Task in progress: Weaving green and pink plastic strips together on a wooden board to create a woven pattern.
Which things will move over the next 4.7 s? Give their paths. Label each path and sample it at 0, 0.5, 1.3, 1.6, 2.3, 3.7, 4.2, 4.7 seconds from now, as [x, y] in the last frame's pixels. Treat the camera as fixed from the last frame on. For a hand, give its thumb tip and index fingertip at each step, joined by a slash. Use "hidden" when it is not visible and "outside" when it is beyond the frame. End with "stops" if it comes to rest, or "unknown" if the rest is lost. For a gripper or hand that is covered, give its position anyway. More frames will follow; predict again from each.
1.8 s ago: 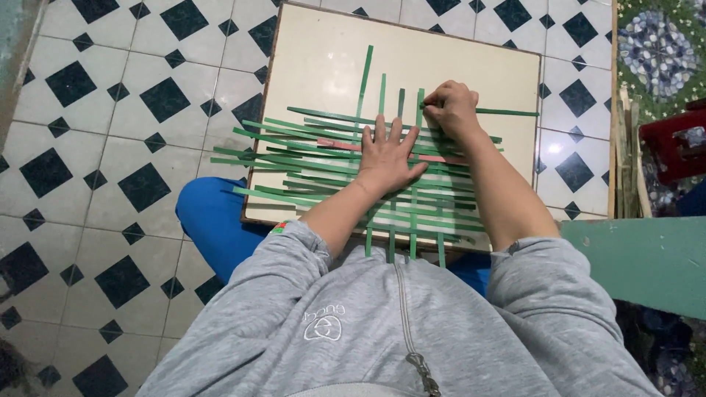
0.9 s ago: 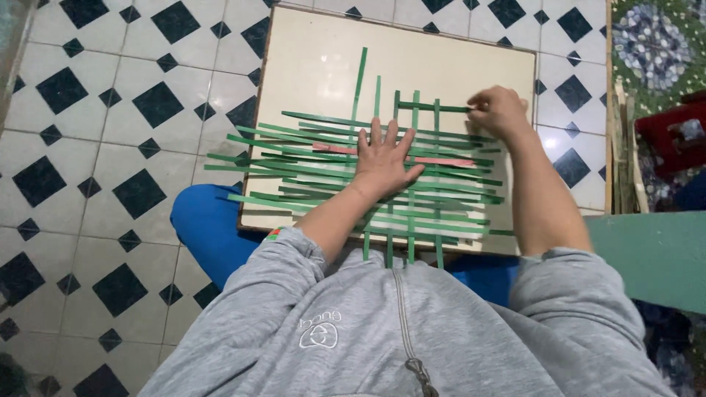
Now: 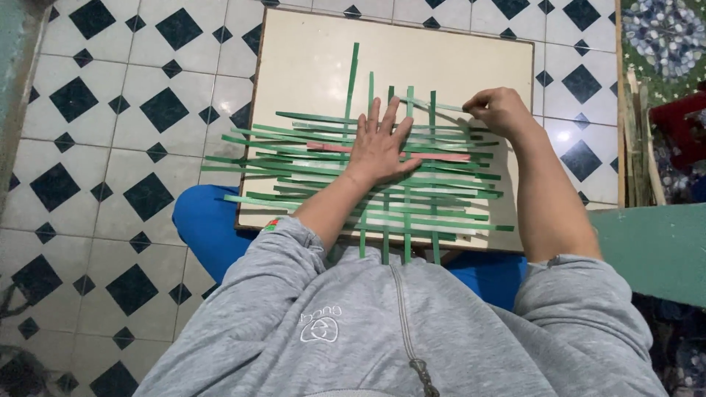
short dark green plastic strip: [448, 108] [440, 116] [418, 118] hidden hidden [393, 107] [406, 110] [393, 101]
left hand: [422, 162]/[409, 121] [421, 160]/[411, 123] [417, 151]/[395, 135] [401, 162]/[393, 135] [405, 165]/[398, 136] [401, 160]/[391, 131] [375, 130]/[357, 91] [381, 141]/[364, 87]
right hand: [472, 112]/[464, 109] [470, 124]/[463, 109] [440, 112]/[437, 103] [379, 113]/[378, 109] [384, 111]/[385, 105] [407, 88]/[398, 85] [443, 126]/[442, 116] [443, 120]/[439, 104]

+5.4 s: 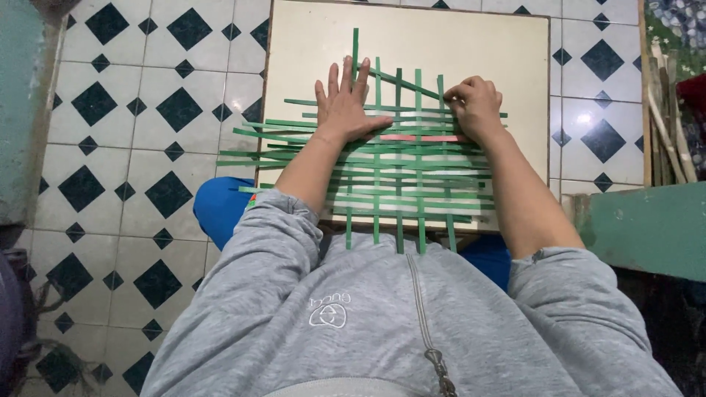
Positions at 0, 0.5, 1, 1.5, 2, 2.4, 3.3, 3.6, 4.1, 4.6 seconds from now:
woven mat of green and pink strips: [395, 161] [395, 161] [395, 161] [398, 162] [396, 163] [396, 161] [404, 148] stops
short dark green plastic strip: [406, 85] [412, 86] [404, 102] [411, 109] [414, 114] [414, 114] hidden hidden hidden hidden
left hand: [392, 119]/[365, 59] [397, 111]/[376, 50] [391, 105]/[370, 84] [401, 115]/[384, 109] [400, 102]/[387, 80] [360, 229]/[364, 191] [417, 182]/[411, 129] stops
right hand: [450, 100]/[444, 99] [459, 101]/[455, 97] [449, 103]/[445, 101] [443, 106]/[452, 108] [480, 111]/[482, 99] [452, 228]/[453, 212] [452, 183]/[460, 167] [463, 168]/[466, 151] [474, 153]/[463, 128] [469, 153]/[458, 128]

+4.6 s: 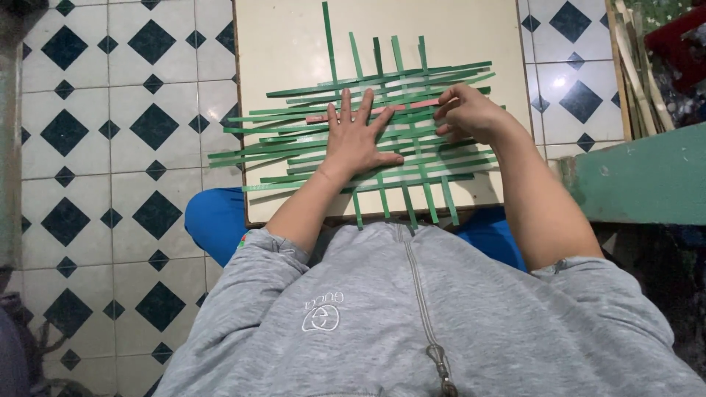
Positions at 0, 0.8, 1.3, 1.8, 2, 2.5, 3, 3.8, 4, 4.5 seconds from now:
woven mat of green and pink strips: [390, 132] [387, 138] [386, 143] [385, 140] [384, 142] [384, 138] [385, 128] [384, 135] [380, 122] [385, 136]
left hand: [404, 162]/[392, 109] [388, 182]/[390, 112] [384, 185]/[389, 114] [381, 179]/[378, 117] [385, 160]/[380, 118] [359, 138]/[333, 99] [367, 129]/[336, 88] [347, 225]/[347, 225] [354, 201]/[351, 207] [334, 212]/[326, 208]
right hand: [454, 125]/[440, 101] [424, 168]/[428, 159] [417, 183]/[413, 170] [382, 205]/[383, 198] [391, 205]/[381, 187] [424, 169]/[434, 132] [411, 157]/[422, 120] [429, 212]/[427, 220] [438, 190]/[428, 191] [446, 203]/[448, 203]

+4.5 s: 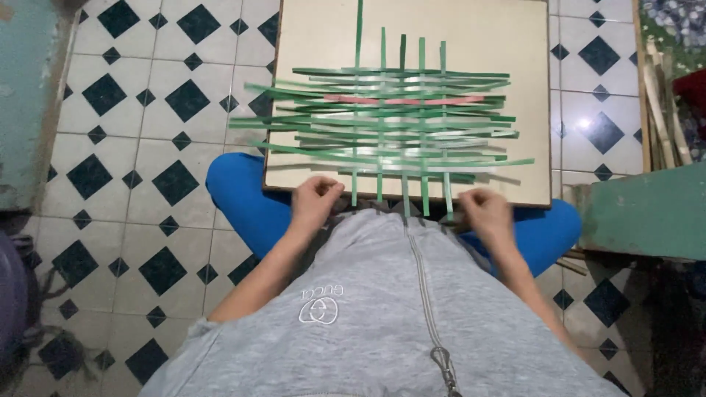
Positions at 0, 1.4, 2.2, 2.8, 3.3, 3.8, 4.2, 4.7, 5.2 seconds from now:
woven mat of green and pink strips: [402, 121] [391, 103] [396, 110] stops
left hand: [344, 188]/[336, 185] [346, 193]/[365, 134] [338, 192]/[356, 137] [340, 161]/[352, 130] [338, 162]/[351, 131] [355, 167]/[366, 137] [384, 170]/[401, 133] stops
right hand: [453, 196]/[455, 197] [450, 167]/[438, 146] [405, 170]/[407, 162] [427, 170]/[425, 150] [428, 168]/[425, 151] [418, 182]/[414, 154] [403, 184]/[397, 137] [406, 182]/[401, 137] [398, 180]/[399, 137]

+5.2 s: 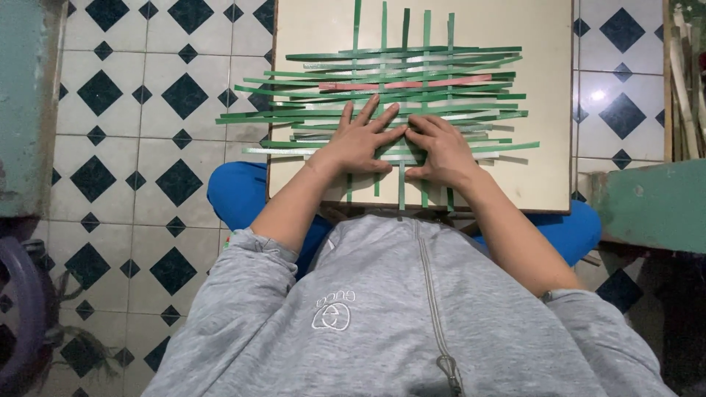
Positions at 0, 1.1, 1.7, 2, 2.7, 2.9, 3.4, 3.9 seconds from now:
woven mat of green and pink strips: [400, 105] [400, 105] [404, 106] [400, 102] [398, 109] [398, 112] [401, 103] [391, 93]
left hand: [390, 170]/[406, 130] [344, 176]/[382, 121] [347, 176]/[384, 121] [366, 143]/[378, 90] [377, 96]/[361, 56] [377, 102]/[363, 66] [331, 164]/[336, 157] [334, 159]/[332, 150]
right hand: [406, 178]/[406, 133] [431, 179]/[418, 129] [450, 161]/[444, 112] [462, 190]/[465, 168] [455, 192]/[436, 172] [465, 172]/[456, 174] [486, 181]/[477, 176] [464, 158]/[463, 141]

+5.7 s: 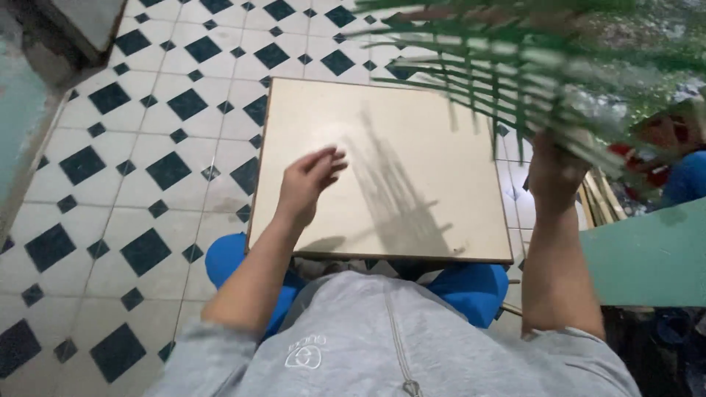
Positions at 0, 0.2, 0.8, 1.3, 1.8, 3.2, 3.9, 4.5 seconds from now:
woven mat of green and pink strips: [529, 55] [386, 162] [380, 181] stops
left hand: [329, 157]/[335, 149] [300, 126]/[340, 129] [299, 163]/[281, 158] [376, 210]/[373, 176] [319, 237]/[355, 186] [313, 214]/[348, 187] stops
right hand: [549, 123]/[548, 123] [451, 176]/[435, 169] [448, 225]/[420, 204] [376, 228]/[384, 190] [399, 233]/[385, 193] [419, 233]/[390, 197] stops

